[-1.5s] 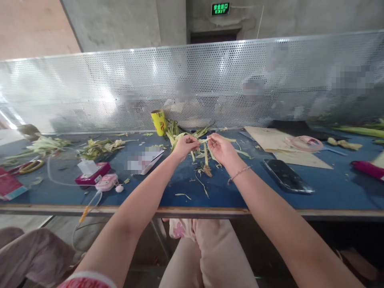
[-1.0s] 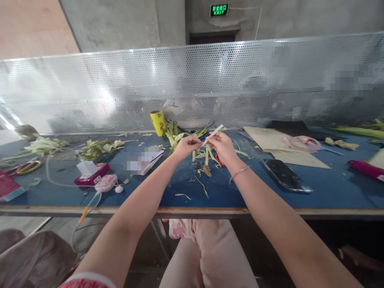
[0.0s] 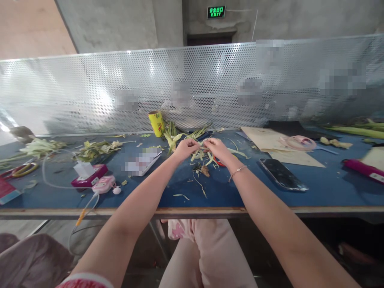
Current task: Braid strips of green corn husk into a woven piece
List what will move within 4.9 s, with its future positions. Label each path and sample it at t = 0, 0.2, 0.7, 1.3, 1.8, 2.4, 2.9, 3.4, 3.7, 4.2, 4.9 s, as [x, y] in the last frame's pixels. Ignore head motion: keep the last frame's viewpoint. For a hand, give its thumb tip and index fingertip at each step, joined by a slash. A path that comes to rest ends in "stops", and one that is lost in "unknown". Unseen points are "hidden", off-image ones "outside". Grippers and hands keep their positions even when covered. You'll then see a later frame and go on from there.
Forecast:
left hand: [202, 146]/[198, 147] [199, 144]/[193, 144] [201, 151]/[201, 151] [202, 144]/[200, 147] [204, 145]/[202, 149] [202, 146]/[202, 149] [200, 145]/[199, 147] [196, 142]/[196, 143] [195, 143]/[192, 140] [200, 142]/[198, 144] [192, 139]/[192, 141]
right hand: [202, 141]/[204, 146] [201, 144]/[205, 151] [207, 136]/[203, 140] [203, 144]/[203, 148] [204, 142]/[204, 148] [214, 127]/[211, 134] unknown

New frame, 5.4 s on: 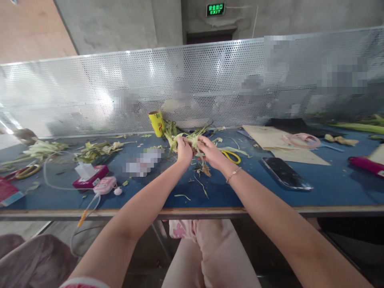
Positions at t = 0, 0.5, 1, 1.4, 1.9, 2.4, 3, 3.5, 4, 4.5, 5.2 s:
braided green corn husk strips: [194, 142] [198, 141] [208, 144] [207, 141] [206, 139] [205, 139] [199, 143] [197, 141] [204, 140] [197, 139] [198, 137]
left hand: [187, 138]/[187, 139] [194, 137]/[191, 139] [203, 141]/[201, 142] [181, 133]/[182, 134] [183, 135]/[187, 136] [191, 142]/[195, 142] [198, 138]/[201, 140] [195, 138]/[197, 139] [199, 142]/[200, 134] [190, 142]/[190, 131] [194, 138]/[190, 137]
right hand: [195, 143]/[194, 140] [201, 134]/[202, 139] [213, 131]/[215, 136] [213, 130]/[214, 135] [214, 127]/[215, 134] [215, 126]/[216, 136] [202, 133]/[207, 142] [198, 138]/[203, 144] [207, 131]/[211, 138] [199, 135]/[204, 141] [201, 134]/[204, 140]

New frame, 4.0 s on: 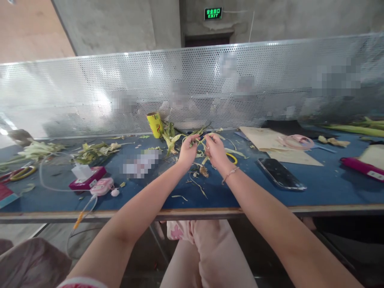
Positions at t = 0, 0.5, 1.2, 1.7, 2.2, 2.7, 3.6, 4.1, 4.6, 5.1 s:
braided green corn husk strips: [201, 142] [194, 141] [195, 139] [194, 143] [193, 143] [193, 142] [190, 144] [192, 141] [190, 144] [196, 141]
left hand: [196, 144]/[197, 136] [187, 144]/[187, 133] [191, 140]/[187, 139] [194, 135]/[192, 142] unknown
right hand: [204, 134]/[208, 140] [196, 137]/[200, 143] [198, 136]/[201, 142] [196, 138]/[201, 144] [193, 142]/[198, 146] [193, 141]/[198, 145] [191, 141]/[197, 145] [195, 139]/[202, 144] [191, 142]/[199, 145] [201, 140]/[208, 143]

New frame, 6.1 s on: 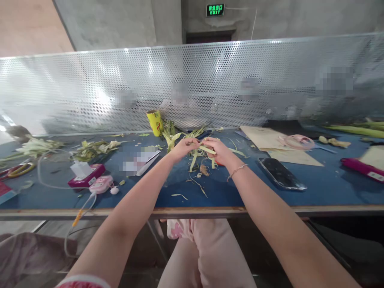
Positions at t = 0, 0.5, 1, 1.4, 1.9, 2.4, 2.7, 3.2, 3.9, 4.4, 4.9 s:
braided green corn husk strips: [200, 146] [202, 152] [195, 143] [190, 141] [193, 141] [194, 141] [194, 143] [198, 147] [201, 155] [196, 153] [190, 148]
left hand: [202, 147]/[199, 148] [204, 151]/[199, 151] [195, 139]/[191, 140] [190, 134]/[185, 138] [192, 137]/[190, 140] [191, 135]/[190, 141] [192, 139]/[193, 142] [200, 154]/[200, 156] [203, 162]/[199, 162] [195, 148]/[193, 152] [186, 139]/[185, 145]
right hand: [200, 142]/[205, 145] [201, 144]/[208, 146] [209, 139]/[209, 138] [192, 151]/[192, 150] [193, 149]/[193, 153] [191, 148]/[200, 154] [195, 146]/[196, 152] [203, 141]/[200, 140] [206, 152]/[204, 154] [202, 167]/[208, 165] [204, 161]/[209, 163]

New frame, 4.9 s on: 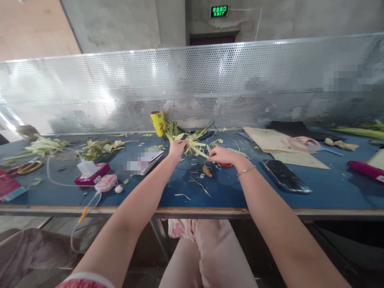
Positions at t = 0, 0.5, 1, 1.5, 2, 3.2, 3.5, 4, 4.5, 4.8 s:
braided green corn husk strips: [193, 147] [203, 146] [206, 147] [201, 145] [206, 144] [202, 148] [205, 149] [203, 146] stops
left hand: [189, 139]/[188, 144] [201, 147]/[195, 152] [206, 150]/[200, 155] [202, 140]/[197, 147] [205, 148]/[198, 153] [200, 144]/[196, 151] [204, 147]/[201, 152] [206, 151]/[201, 152] [205, 152]/[198, 147] [205, 149]/[198, 145]
right hand: [207, 161]/[212, 163] [212, 137]/[210, 139] [215, 133]/[215, 134] [206, 141]/[205, 148] [211, 133]/[213, 133] [204, 143]/[204, 150] [203, 141]/[203, 143] [204, 137]/[205, 142] [203, 147]/[207, 150] [204, 145]/[209, 147]

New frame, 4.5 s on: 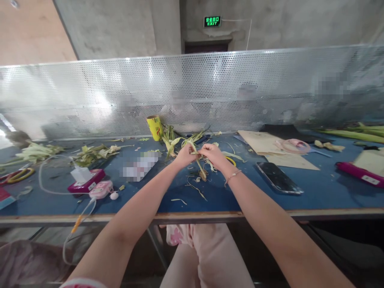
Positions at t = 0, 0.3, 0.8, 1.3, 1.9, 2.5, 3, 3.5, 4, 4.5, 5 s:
braided green corn husk strips: [198, 153] [198, 151] [199, 150] [197, 150] [197, 150] [198, 150] [198, 149] [198, 149] [201, 149] [200, 147] [202, 145]
left hand: [201, 156]/[194, 152] [201, 154]/[194, 150] [195, 151]/[194, 147] [195, 149]/[194, 147] [196, 148]/[193, 148] [199, 147]/[194, 147] [199, 146]/[195, 149] [196, 144]/[192, 147] [197, 146]/[194, 150] [187, 138]/[189, 146] [194, 140]/[201, 152]
right hand: [199, 151]/[203, 154] [200, 150]/[205, 152] [202, 145]/[210, 147] [201, 146]/[209, 148] [202, 146]/[208, 148] [199, 146]/[206, 150] [198, 145]/[203, 149] [206, 138]/[201, 153] [204, 143]/[205, 144] [206, 137]/[205, 141] [208, 134]/[208, 140]

